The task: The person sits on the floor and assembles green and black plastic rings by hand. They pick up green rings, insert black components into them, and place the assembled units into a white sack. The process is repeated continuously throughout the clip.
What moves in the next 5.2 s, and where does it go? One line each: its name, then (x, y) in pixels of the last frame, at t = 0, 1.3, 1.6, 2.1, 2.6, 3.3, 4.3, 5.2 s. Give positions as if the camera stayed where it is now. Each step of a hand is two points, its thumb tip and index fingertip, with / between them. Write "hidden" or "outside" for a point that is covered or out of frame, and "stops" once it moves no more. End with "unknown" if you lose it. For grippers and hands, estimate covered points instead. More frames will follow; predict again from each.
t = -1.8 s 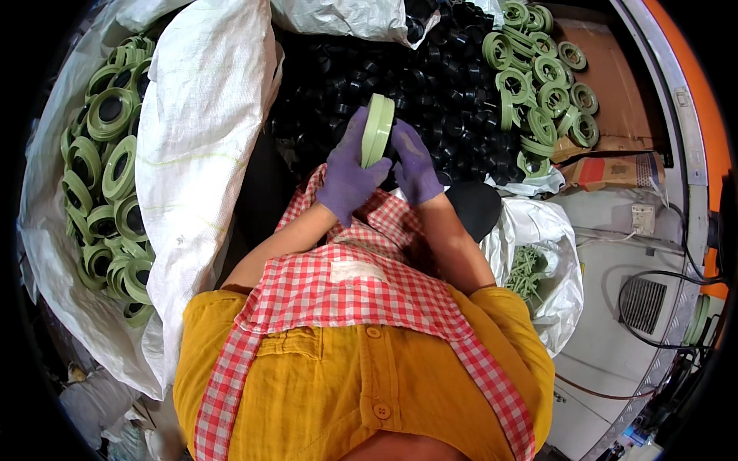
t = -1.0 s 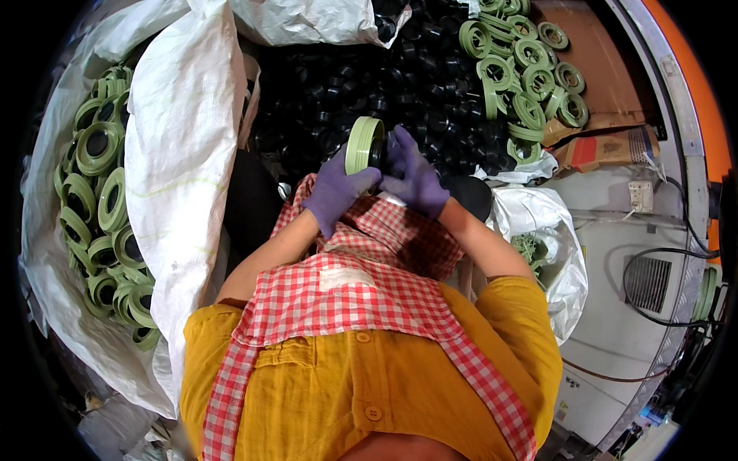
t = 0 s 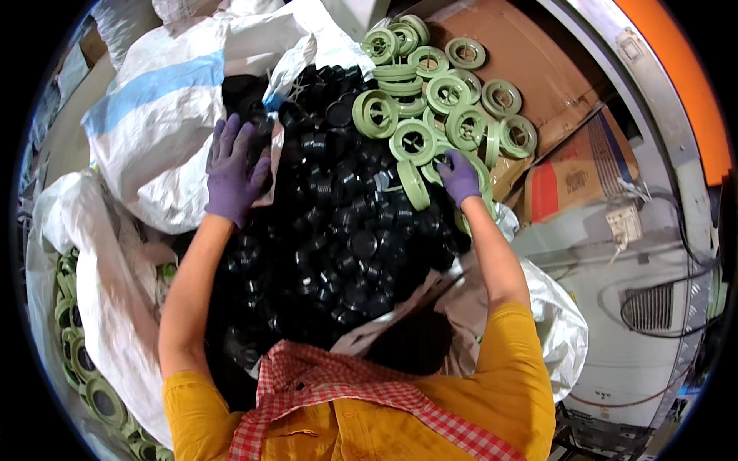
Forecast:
left hand: (262, 159)/(247, 123) (274, 147)/(270, 123) (272, 152)/(267, 127) (276, 147)/(271, 123) (272, 147)/(268, 121) stops
right hand: (440, 165)/(447, 155) (378, 99)/(382, 93) (396, 84)/(409, 63) (393, 130)/(387, 100) (386, 149)/(374, 151) (405, 136)/(411, 116) (403, 124)/(410, 101) (467, 154)/(492, 130)

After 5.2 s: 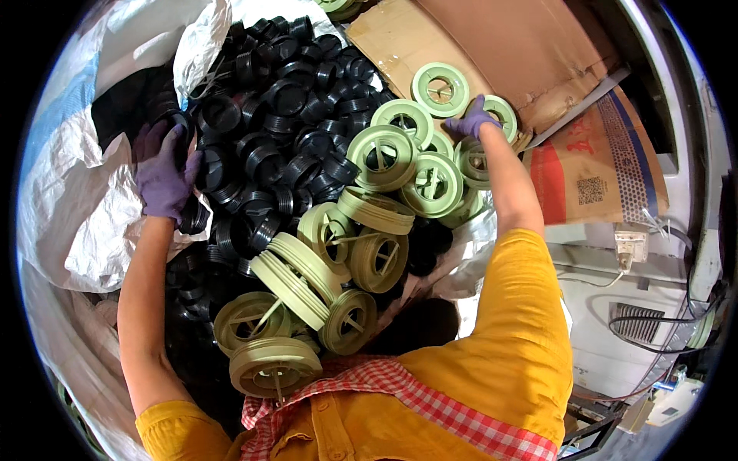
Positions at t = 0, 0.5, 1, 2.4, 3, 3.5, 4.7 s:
green plastic ring: hidden hidden (261, 453) (179, 366) (184, 376) stops
green plastic ring: hidden hidden hidden (249, 355) (278, 457) (221, 390) (191, 381)
left hand: (191, 150)/(177, 124) (204, 153)/(190, 123) (210, 446)/(207, 384) (194, 377)/(183, 361) (253, 419)/(253, 400) (201, 382)/(202, 356) (255, 433)/(257, 405)
right hand: (447, 124)/(479, 95) (368, 159)/(393, 116) (308, 426)/(268, 453) (266, 341)/(254, 314) outside/(272, 440) (269, 397)/(247, 373) outside/(246, 420)

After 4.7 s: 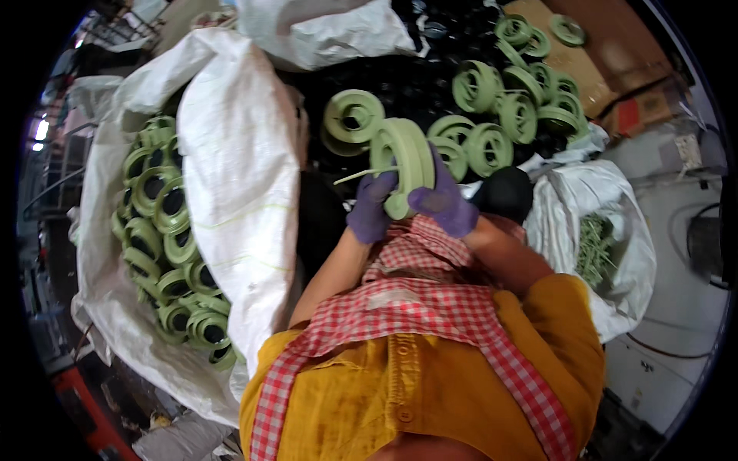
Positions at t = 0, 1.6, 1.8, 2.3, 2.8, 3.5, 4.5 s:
green plastic ring: (401, 167) (308, 132) stops
green plastic ring: hidden (443, 187) (432, 188) (370, 137) (345, 157) (337, 163) (337, 163)
green plastic ring: hidden (351, 197) (351, 197) (351, 197) (395, 176) (405, 167) (356, 190)
green plastic ring: hidden hidden hidden hidden (481, 151) (481, 151) (463, 180)
bunch of green plastic sprues: hidden (454, 192) (443, 192) (434, 170) (420, 169) hidden hidden
left hand: (391, 172)/(404, 159) (433, 182)/(432, 156) (426, 186)/(415, 164) (346, 139)/(344, 130) (365, 166)/(346, 151) (379, 152)/(381, 147) (437, 165)/(446, 152)
right hand: (413, 186)/(406, 134) (492, 152)/(460, 152) (470, 162)/(438, 160) (426, 156)/(431, 141) (423, 161)/(418, 148) (436, 166)/(442, 149) (473, 192)/(487, 149)

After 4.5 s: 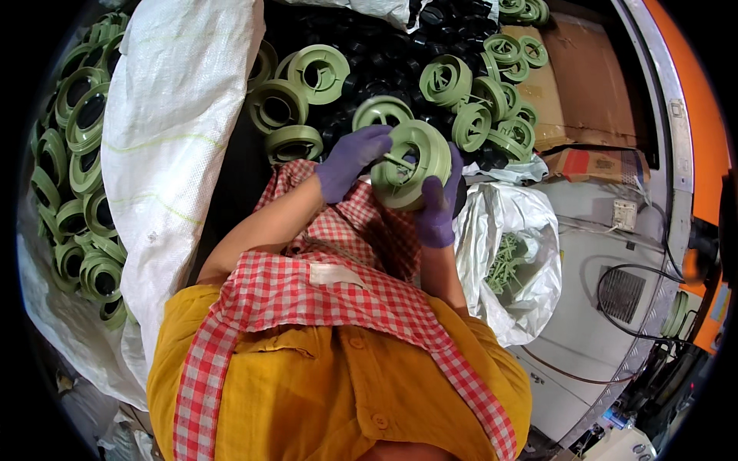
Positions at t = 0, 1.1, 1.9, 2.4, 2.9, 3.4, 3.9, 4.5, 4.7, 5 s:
green plastic ring: (411, 164) (332, 128) stops
green plastic ring: (382, 116) (387, 135) (382, 155) (395, 120) (335, 115) (352, 138) (337, 136) stops
green plastic ring: hidden hidden hidden (476, 127) (476, 127) (481, 128) (410, 156) (364, 111) (368, 150) (375, 153)
green plastic ring: (445, 81) (445, 81) (445, 81) (445, 81) (445, 81) (445, 81) (445, 81) (445, 81) (446, 80) (413, 100)
bunch of green plastic sprues: hidden (411, 130) (445, 161) (471, 186) (514, 255) hidden hidden hidden hidden hidden
bunch of green plastic sprues: hidden hidden hidden hidden hidden hidden hidden (439, 133) (431, 136) (420, 141)
left hand: (389, 141)/(398, 131) (331, 122)/(319, 106) (379, 140)/(369, 137) (375, 99)/(386, 96) (329, 109)/(311, 85) (368, 151)/(361, 129) (392, 140)/(392, 136) (357, 103)/(347, 93) (370, 139)/(357, 108) (371, 89)/(379, 93)
right hand: (423, 180)/(444, 142) (390, 138)/(405, 128) (389, 163)/(404, 143) (493, 191)/(495, 187) (519, 241)/(528, 239) (452, 140)/(481, 121) (410, 176)/(414, 150) (454, 141)/(455, 134) (456, 94)/(475, 95) (432, 125)/(440, 108)

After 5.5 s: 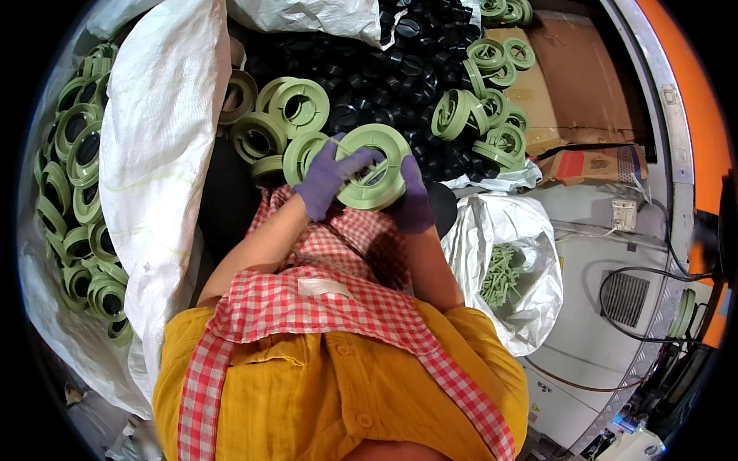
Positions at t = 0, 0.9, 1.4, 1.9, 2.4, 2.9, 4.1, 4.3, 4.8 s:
green plastic ring: (372, 167) (352, 119) (357, 115) stops
green plastic ring: (451, 114) (436, 117) (397, 158) (389, 148) (347, 136) (337, 124) stops
green plastic ring: (474, 113) (474, 113) (474, 113) (474, 113) (471, 106) (409, 169) (329, 90) stops
green plastic ring: hidden hidden (496, 157) (496, 157) (496, 157) (496, 157) (459, 138) (424, 139) (393, 161)
bunch of green plastic sprues: (375, 173) hidden hidden hidden hidden (410, 181) (507, 161) (521, 159) (493, 156)
left hand: (365, 155)/(364, 141) (371, 127)/(367, 115) (386, 163)/(366, 127) (359, 125)/(357, 122) (341, 131)/(328, 104) (396, 170)/(391, 133) (403, 148)/(407, 134) (414, 158)/(425, 134) (392, 145)/(378, 133)
right hand: (411, 156)/(385, 141) (432, 139)/(446, 124) (421, 166)/(403, 148) (403, 157)/(405, 143) (465, 120)/(483, 112) (447, 178)/(423, 153) (471, 169)/(475, 150) (456, 159)/(473, 142) (410, 172)/(412, 139)

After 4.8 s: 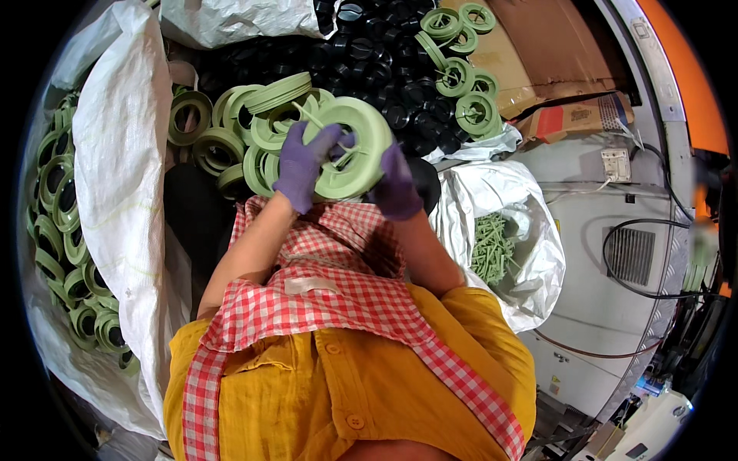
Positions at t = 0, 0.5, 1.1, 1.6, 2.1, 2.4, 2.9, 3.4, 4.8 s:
green plastic ring: (346, 148) (326, 118) (369, 140) stops
green plastic ring: (476, 114) (476, 114) (476, 110) (397, 139) (374, 139) (317, 91) (332, 130) (335, 142) (335, 142)
green plastic ring: hidden hidden hidden (486, 121) (486, 121) (486, 121) (486, 121) (477, 124) (351, 112)
bunch of green plastic sprues: (454, 121) (430, 125) (519, 132) (399, 148) (427, 158) (521, 212) hidden hidden hidden
left hand: (339, 131)/(328, 122) (312, 101)/(305, 95) (365, 145)/(367, 123) (384, 148)/(368, 108) (364, 128)/(345, 118) (303, 78)/(292, 73) (328, 116)/(323, 91) (328, 134)/(327, 108) (343, 100)/(336, 84)
right hand: (359, 154)/(359, 120) (437, 129)/(446, 116) (484, 112)/(509, 110) (439, 160)/(409, 136) (404, 147)/(409, 130) (505, 203)/(526, 198) (507, 166)/(510, 161) (480, 126)/(480, 124) (464, 99)/(462, 101)

